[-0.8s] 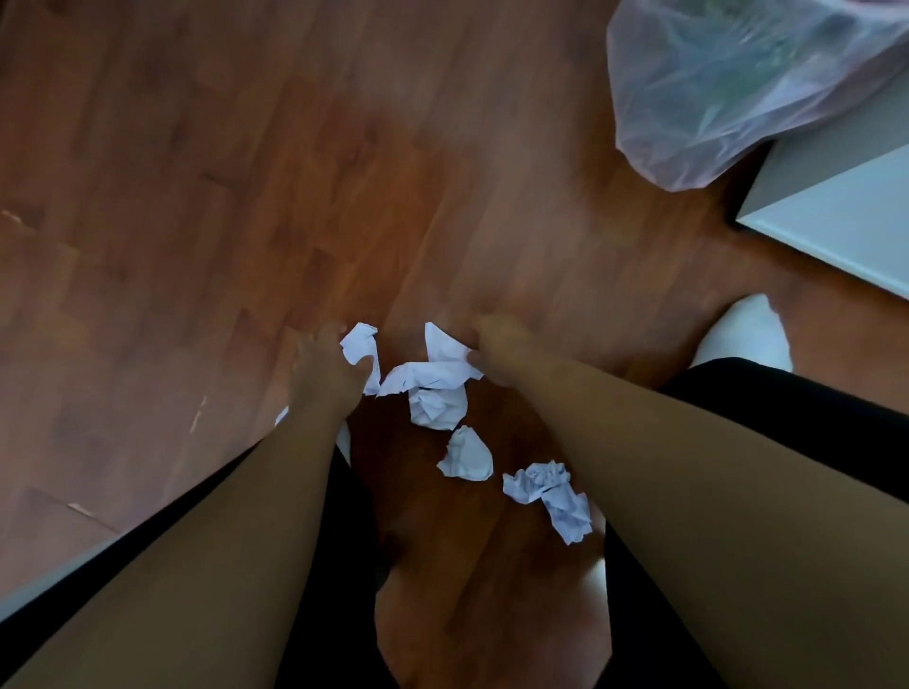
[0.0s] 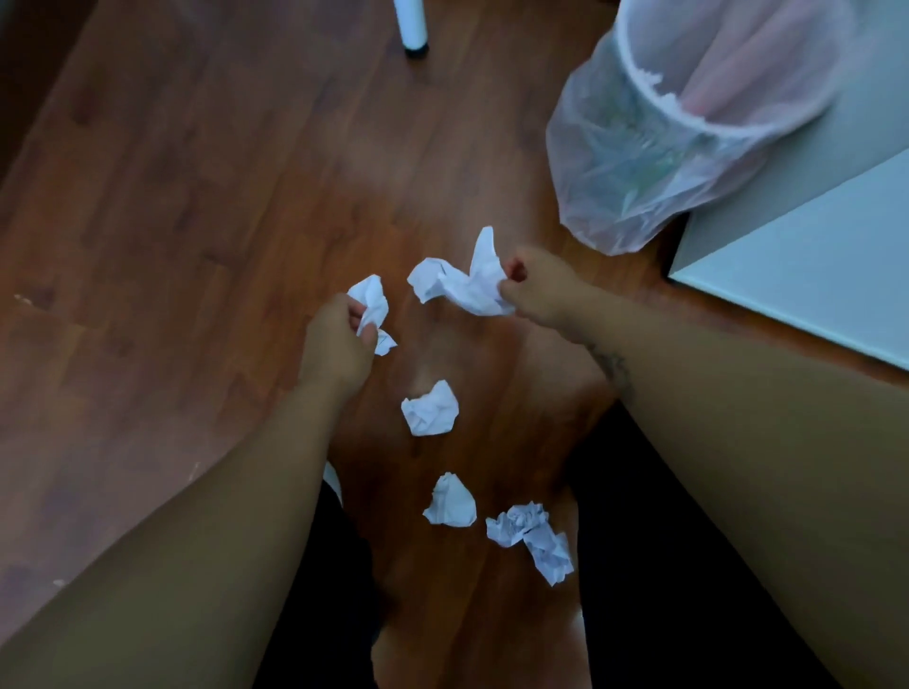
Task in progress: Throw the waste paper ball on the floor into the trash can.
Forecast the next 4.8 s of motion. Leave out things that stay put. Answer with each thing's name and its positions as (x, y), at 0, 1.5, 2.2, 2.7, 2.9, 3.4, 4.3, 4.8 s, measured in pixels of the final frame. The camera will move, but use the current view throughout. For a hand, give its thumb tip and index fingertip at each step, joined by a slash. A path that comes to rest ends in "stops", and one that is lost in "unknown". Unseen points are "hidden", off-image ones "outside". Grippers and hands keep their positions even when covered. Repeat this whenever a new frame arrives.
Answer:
crumpled white paper ball: (430, 411) (430, 411) (424, 418) (576, 218) (694, 39) (680, 7) hidden hidden
rounded white paper ball: (450, 503) (450, 503) (450, 503) (450, 503) (450, 503) (450, 503) (450, 503) (484, 456)
wrinkled white paper ball: (516, 524) (516, 524) (516, 524) (516, 524) (516, 524) (516, 524) (516, 524) (523, 452)
oblong crumpled white paper: (550, 555) (550, 555) (576, 563) (683, 239) (796, 27) (795, 28) hidden hidden
left hand: (369, 324)/(366, 316) (469, 398)/(458, 359) (424, 437)/(425, 410) (595, 247)/(586, 214) (735, 62)/(720, 8) (733, 1)/outside (490, 517)/(477, 443) (480, 479)/(490, 439)
right hand: (502, 288)/(503, 283) (515, 486)/(523, 423) (568, 533)/(581, 503) (671, 218)/(688, 211) (763, 27)/(785, 11) (779, 21)/outside (517, 571)/(511, 481) (538, 454)/(532, 429)

